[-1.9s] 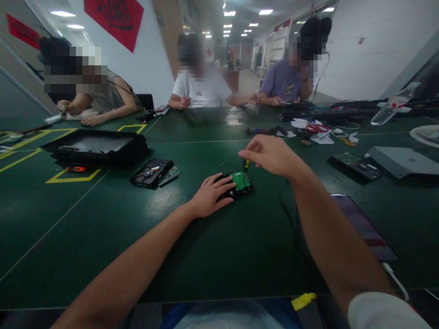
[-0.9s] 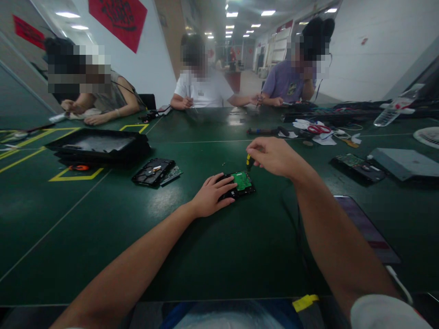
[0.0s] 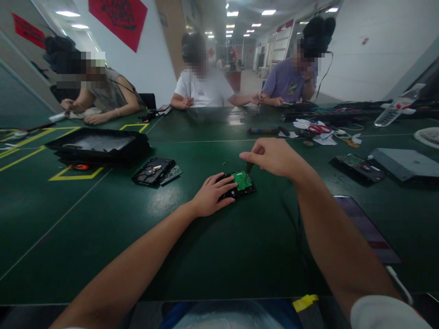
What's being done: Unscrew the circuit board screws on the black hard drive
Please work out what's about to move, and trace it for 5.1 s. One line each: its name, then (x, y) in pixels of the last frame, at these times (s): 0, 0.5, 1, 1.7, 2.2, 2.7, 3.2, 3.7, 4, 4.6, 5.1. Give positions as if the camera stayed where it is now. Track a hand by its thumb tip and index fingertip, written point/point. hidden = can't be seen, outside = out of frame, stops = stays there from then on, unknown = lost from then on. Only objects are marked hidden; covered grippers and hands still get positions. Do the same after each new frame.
right hand: (241, 154)/(253, 160) (246, 155)/(249, 157) (246, 153)/(242, 155) (247, 153)/(243, 153) (245, 153)/(248, 155) (248, 151)/(241, 150) (246, 151)/(248, 151) stops

